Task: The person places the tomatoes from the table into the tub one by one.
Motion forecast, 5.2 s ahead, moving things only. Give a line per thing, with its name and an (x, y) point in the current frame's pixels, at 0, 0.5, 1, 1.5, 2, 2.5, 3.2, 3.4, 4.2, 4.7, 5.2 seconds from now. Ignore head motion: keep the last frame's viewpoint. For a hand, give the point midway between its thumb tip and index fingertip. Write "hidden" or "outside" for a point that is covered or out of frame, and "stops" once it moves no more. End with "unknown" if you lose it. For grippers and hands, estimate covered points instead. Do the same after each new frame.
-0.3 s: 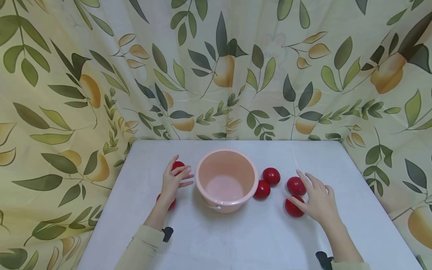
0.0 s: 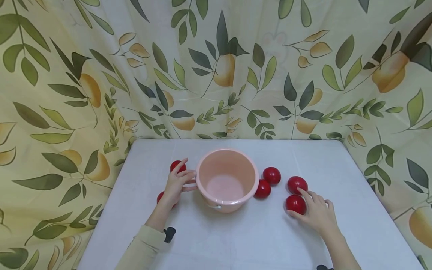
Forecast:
red tomato: (296, 205) (296, 205) (295, 205) (287, 176) (241, 162) (217, 172) (215, 178) (217, 178) (220, 179) stops
left hand: (199, 164) (204, 170) stops
right hand: (301, 201) (302, 206) (301, 205) (295, 178) (250, 163) (224, 172) (222, 179) (225, 178) (227, 175) (238, 161) (297, 166)

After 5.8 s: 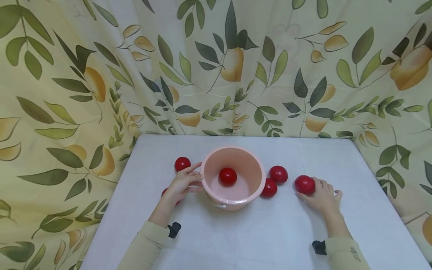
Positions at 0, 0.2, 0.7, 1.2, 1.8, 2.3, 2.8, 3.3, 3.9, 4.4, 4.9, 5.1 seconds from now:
red tomato: (304, 184) (305, 185) (295, 159) (237, 159) (217, 181) (217, 185) stops
red tomato: (278, 175) (278, 175) (278, 175) (278, 175) (278, 175) (278, 175) (278, 175) (278, 175) (278, 175) (278, 174) (281, 163) (279, 151)
right hand: (311, 186) (312, 186) (303, 163) (247, 159) (225, 182) (225, 185) (224, 183) (255, 154) (287, 174) (286, 175) (290, 164) (287, 153)

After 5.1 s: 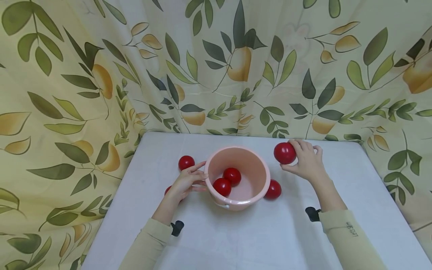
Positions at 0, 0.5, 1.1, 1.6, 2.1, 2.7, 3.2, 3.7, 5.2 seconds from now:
red tomato: (285, 153) (253, 153) (235, 177) (238, 186) (240, 190) (243, 193) stops
red tomato: (273, 189) (273, 189) (273, 189) (273, 189) (273, 189) (273, 189) (273, 189) (272, 189) (263, 152)
right hand: (293, 155) (261, 154) (243, 176) (246, 186) (248, 187) (257, 161) (284, 175) (278, 189) (271, 153)

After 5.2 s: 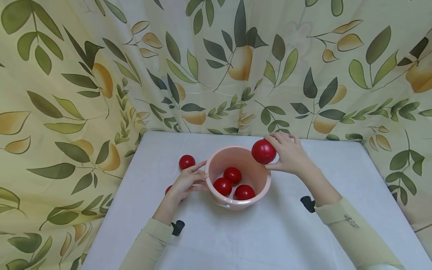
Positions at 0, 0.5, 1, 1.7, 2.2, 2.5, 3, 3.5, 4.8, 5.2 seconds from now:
red tomato: (264, 151) (242, 166) (240, 176) (243, 175) (245, 176) stops
left hand: (215, 167) (216, 167) (216, 168) (215, 167) (215, 167) (215, 168) (216, 167) (216, 167) (185, 192) (185, 194)
right hand: (272, 153) (249, 168) (248, 177) (251, 176) (248, 174) (262, 146) (279, 164) (275, 174) stops

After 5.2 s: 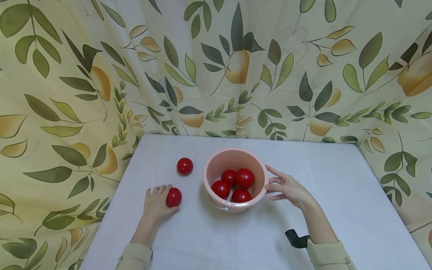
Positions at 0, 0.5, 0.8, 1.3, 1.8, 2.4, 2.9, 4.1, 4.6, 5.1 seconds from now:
red tomato: (173, 197) (172, 197) (175, 194) (188, 167) (226, 173) (235, 188) (234, 193) (228, 193) stops
left hand: (183, 196) (180, 198) (182, 194) (195, 167) (233, 172) (242, 188) (238, 191) (201, 144) (193, 164) (193, 166)

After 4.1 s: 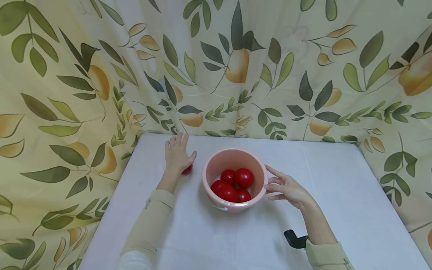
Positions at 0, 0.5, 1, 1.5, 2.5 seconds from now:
red tomato: (186, 168) (185, 165) (185, 165) (185, 158) (227, 163)
left hand: (200, 143) (193, 164) (193, 166) (194, 158) (234, 164)

